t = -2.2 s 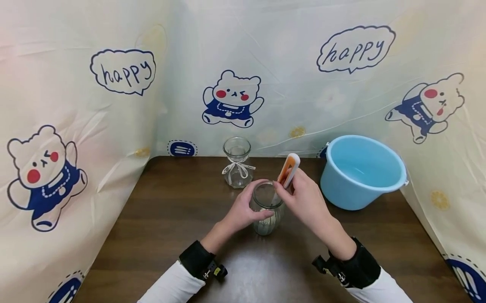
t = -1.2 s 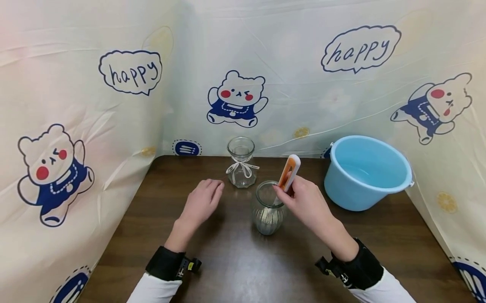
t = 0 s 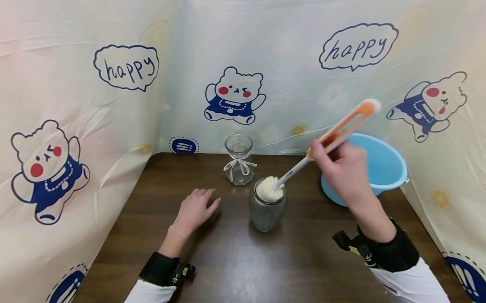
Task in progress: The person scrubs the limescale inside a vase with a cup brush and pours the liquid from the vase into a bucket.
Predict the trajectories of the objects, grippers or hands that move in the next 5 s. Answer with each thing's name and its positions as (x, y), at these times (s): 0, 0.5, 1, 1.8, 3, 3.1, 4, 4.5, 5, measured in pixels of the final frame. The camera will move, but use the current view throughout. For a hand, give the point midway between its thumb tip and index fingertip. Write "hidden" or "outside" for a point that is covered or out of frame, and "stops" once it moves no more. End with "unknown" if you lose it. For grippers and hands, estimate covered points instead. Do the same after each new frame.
orange and white cup brush: (310, 157) (367, 144) (334, 189) (337, 240) (342, 242) stops
tall ribbed gray glass vase: (267, 206) (267, 206) (267, 206) (267, 206) (267, 206) (267, 206) (268, 205) (270, 203) (292, 192)
right hand: (306, 145) (365, 125) (323, 176) (314, 223) (306, 192) (298, 189) (264, 199) (263, 198) (287, 184)

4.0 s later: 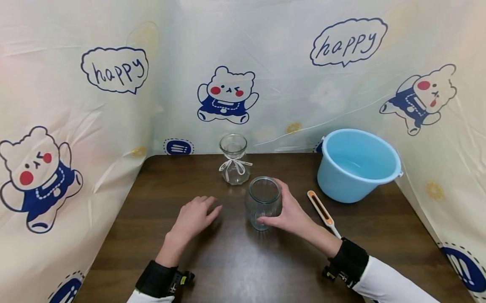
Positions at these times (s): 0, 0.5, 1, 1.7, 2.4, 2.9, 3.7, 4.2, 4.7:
tall ribbed gray glass vase: (264, 204) (265, 202) (287, 190) (392, 132) (408, 137) (411, 140) (408, 143) (397, 130) (384, 128)
right hand: (259, 198) (259, 197) (281, 182) (387, 119) (374, 132) (367, 149) (368, 147) (384, 127) (374, 121)

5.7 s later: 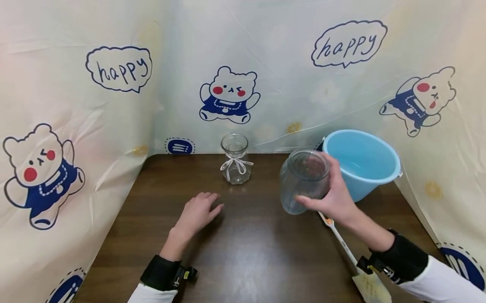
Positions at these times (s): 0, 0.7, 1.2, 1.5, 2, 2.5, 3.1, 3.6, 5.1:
tall ribbed gray glass vase: (304, 182) (274, 203) (271, 204) (272, 204) (272, 203) (281, 180) (284, 158) stops
left hand: (213, 203) (214, 204) (214, 204) (215, 205) (214, 205) (214, 204) (213, 205) (213, 205) (222, 188)
right hand: (300, 175) (269, 195) (267, 199) (269, 200) (270, 201) (278, 176) (283, 152) (283, 149) (268, 204)

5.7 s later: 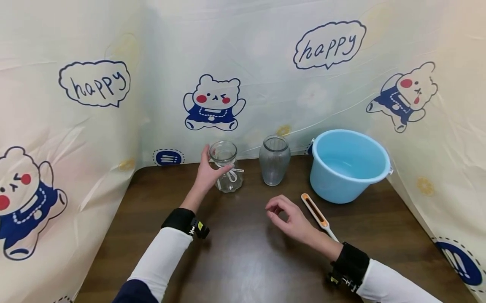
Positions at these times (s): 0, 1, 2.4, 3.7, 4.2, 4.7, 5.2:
orange and white cup brush: (334, 237) (334, 237) (334, 237) hidden (331, 239) (333, 238) (323, 228)
clear glass vase with white bow: (226, 167) (230, 182) (253, 223) (256, 227) stops
left hand: (212, 154) (226, 173) (251, 216) (237, 218) (203, 198) (193, 199) (192, 202)
right hand: (260, 212) (263, 215) (267, 217) (285, 209) (307, 213) (317, 221) (306, 212)

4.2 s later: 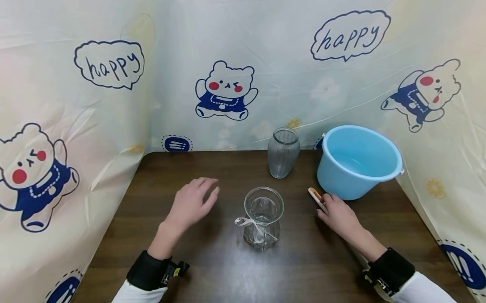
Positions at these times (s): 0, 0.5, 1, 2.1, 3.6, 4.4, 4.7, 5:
orange and white cup brush: (340, 234) (342, 233) (333, 223) (335, 137) (271, 196) stops
left hand: (211, 187) (202, 187) (200, 190) (203, 194) (203, 197) (203, 197) (204, 197) (213, 194)
right hand: (313, 208) (323, 216) (313, 207) (345, 110) (261, 192) (286, 189) stops

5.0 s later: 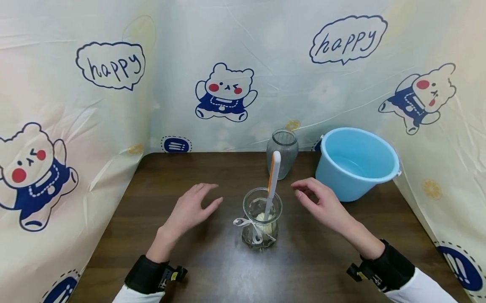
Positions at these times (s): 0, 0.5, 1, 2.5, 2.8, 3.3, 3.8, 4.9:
orange and white cup brush: (271, 194) (271, 194) (263, 187) (259, 201) (255, 195) (257, 201) (261, 193) (269, 182)
left hand: (212, 194) (243, 201) (256, 209) (260, 213) stops
right hand: (287, 190) (269, 178) (254, 177) (246, 192) (245, 186) (246, 188) (252, 179) (260, 170)

